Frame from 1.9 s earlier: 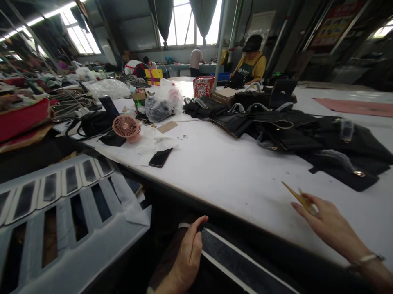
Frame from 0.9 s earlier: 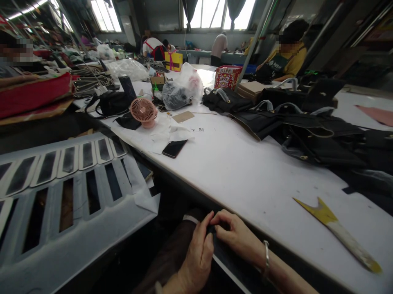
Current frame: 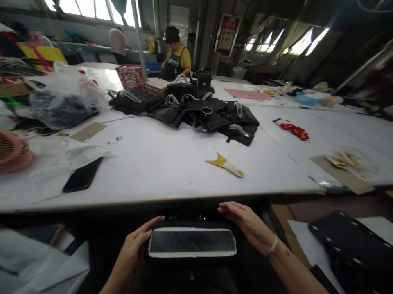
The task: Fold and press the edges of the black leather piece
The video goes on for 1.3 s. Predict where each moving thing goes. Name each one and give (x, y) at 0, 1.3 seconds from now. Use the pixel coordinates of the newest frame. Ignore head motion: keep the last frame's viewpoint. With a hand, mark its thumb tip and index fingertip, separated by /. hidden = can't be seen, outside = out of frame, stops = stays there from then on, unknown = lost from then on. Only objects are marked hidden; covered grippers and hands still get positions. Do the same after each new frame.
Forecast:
left hand: (153, 227)/(162, 218) (142, 241)/(152, 221)
right hand: (227, 203)/(220, 206) (223, 226)/(217, 223)

